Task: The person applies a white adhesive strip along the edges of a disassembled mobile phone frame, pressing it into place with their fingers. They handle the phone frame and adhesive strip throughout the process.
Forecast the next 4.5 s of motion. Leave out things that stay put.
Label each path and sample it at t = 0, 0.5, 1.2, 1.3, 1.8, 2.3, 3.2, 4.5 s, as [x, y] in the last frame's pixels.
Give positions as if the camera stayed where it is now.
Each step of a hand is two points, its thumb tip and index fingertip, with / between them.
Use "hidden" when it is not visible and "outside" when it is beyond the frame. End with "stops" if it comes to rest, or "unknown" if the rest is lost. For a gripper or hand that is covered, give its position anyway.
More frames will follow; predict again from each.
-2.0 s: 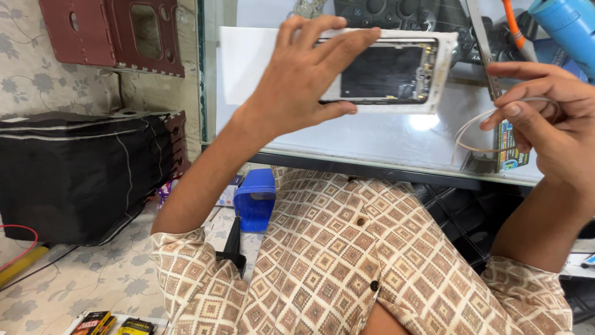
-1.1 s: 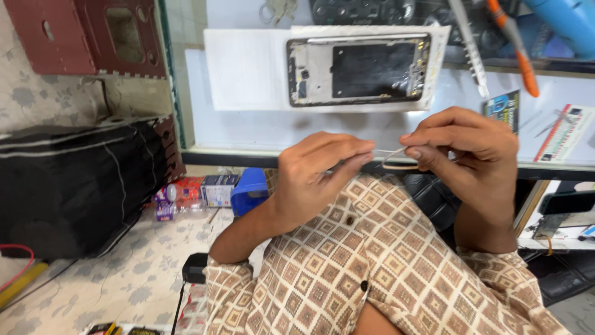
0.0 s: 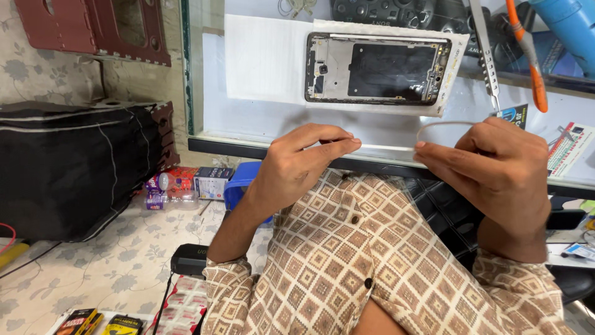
white adhesive strip: [414, 147] [411, 114] [426, 133] [424, 132] [421, 135] [434, 131] [410, 142] [409, 130]
left hand: [337, 153]/[354, 141] [343, 116]/[346, 114] [355, 106]/[362, 92] [358, 106]/[363, 95] [381, 109]/[374, 102] [406, 165]/[415, 140] [365, 146]/[381, 133] [349, 147]/[368, 133]
right hand: [422, 160]/[422, 143] [429, 123]/[410, 118] [428, 149]/[422, 146] [427, 150]/[422, 147] [422, 150]/[423, 150] [422, 149]/[427, 140] [415, 150]/[419, 136] [433, 135]/[426, 123]

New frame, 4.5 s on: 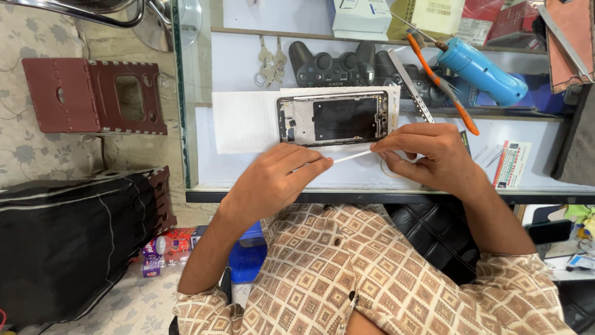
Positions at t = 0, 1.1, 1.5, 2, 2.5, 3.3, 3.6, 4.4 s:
white adhesive strip: [363, 154] [336, 136] [331, 135] stops
left hand: [314, 174]/[327, 160] [286, 142]/[291, 138] [279, 141]/[285, 137] [281, 139]/[281, 135] [277, 142]/[279, 134] [278, 141]/[277, 134] [282, 143]/[284, 139] [273, 144]/[277, 131]
right hand: [386, 158]/[377, 148] [358, 145]/[351, 137] [354, 144]/[346, 137] [351, 144]/[344, 137] [356, 140]/[342, 133] stops

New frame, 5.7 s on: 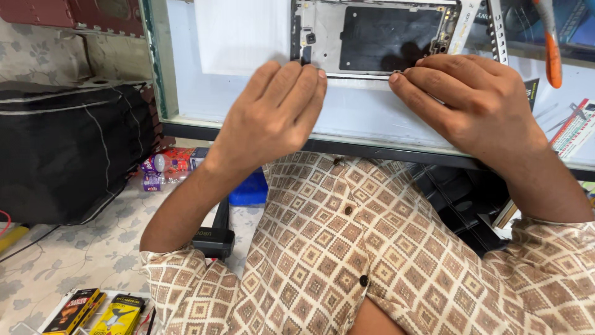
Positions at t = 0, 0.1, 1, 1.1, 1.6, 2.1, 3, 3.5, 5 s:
white adhesive strip: [374, 77] [375, 76] [376, 75] [375, 75] [377, 75] [382, 75] [390, 72] [403, 73] [491, 82]
left hand: [309, 86]/[317, 74] [312, 84]/[322, 70] [311, 87]/[326, 67] [311, 87]/[326, 67] [310, 87]/[326, 68] [319, 82]/[317, 74] [327, 86]/[348, 65] [340, 83]/[362, 69] [382, 95]/[425, 72]
right hand: [409, 87]/[392, 78] [411, 87]/[394, 77] [410, 86]/[394, 78] [410, 85]/[394, 78] [410, 85]/[396, 81] [407, 85]/[397, 80] [416, 84]/[400, 75] [431, 82]/[412, 75] [476, 105]/[467, 96]

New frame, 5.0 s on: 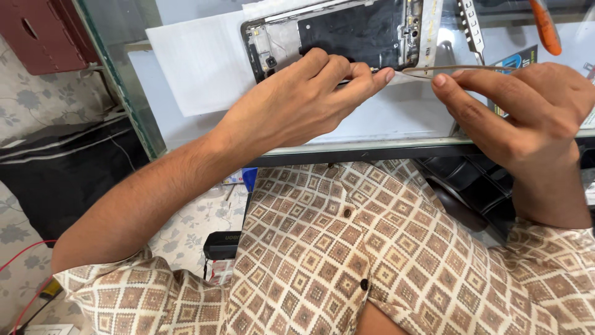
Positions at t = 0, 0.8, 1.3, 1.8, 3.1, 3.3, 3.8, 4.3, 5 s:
white adhesive strip: [446, 69] [466, 48] [484, 2] outside [584, 66] [586, 69] [579, 68] stops
left hand: [348, 93]/[387, 62] [363, 83]/[404, 57] [394, 56]/[394, 42] [408, 44]/[403, 5] [408, 25]/[382, 32] [416, 26]/[385, 34] [328, 106]/outside [323, 120]/[278, 15] [324, 123]/[283, 23]
right hand: [450, 88]/[434, 82] [431, 83]/[437, 60] [440, 77]/[440, 60] [443, 70]/[440, 59] [515, 67]/[520, 66] [523, 74]/[534, 66] [445, 59]/[454, 39] [423, 40]/[424, 26] [430, 27]/[425, 26]

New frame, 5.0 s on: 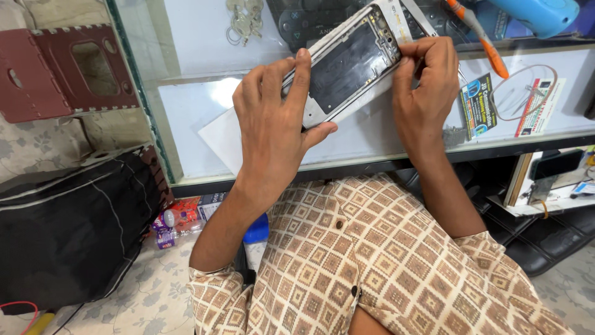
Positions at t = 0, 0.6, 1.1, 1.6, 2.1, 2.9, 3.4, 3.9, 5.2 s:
disassembled phone frame: [340, 69] [338, 67] [338, 64] [337, 66] [333, 72] [321, 73] [322, 73] [323, 73] [329, 70]
left hand: [333, 132]/[304, 53] [333, 130]/[301, 51] [333, 128]/[299, 50] [333, 127]/[300, 51] [313, 120]/[306, 45] [286, 105]/[296, 52] [287, 101]/[300, 51] [286, 101]/[297, 54] [291, 99]/[302, 51]
right hand: [410, 56]/[406, 56] [403, 54]/[400, 53] [403, 54]/[402, 53] [394, 50]/[402, 56] [395, 77]/[399, 66] [382, 104]/[364, 100] [382, 105]/[369, 102] [381, 103]/[366, 103] [380, 93]/[381, 96]

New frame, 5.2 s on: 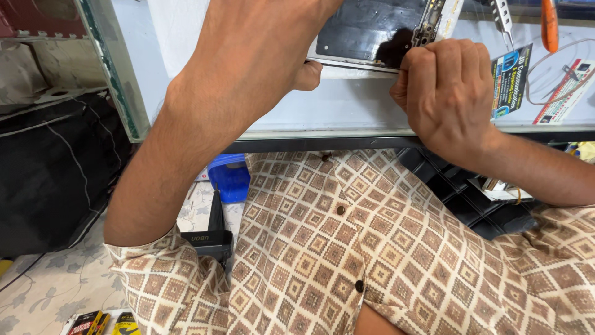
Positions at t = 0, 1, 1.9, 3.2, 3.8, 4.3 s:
disassembled phone frame: [361, 28] hidden [360, 27] [369, 38] stops
right hand: [413, 65]/[416, 70] [463, 92]/[466, 102] [393, 80]/[411, 67] [358, 8]/outside [345, 1]/outside outside

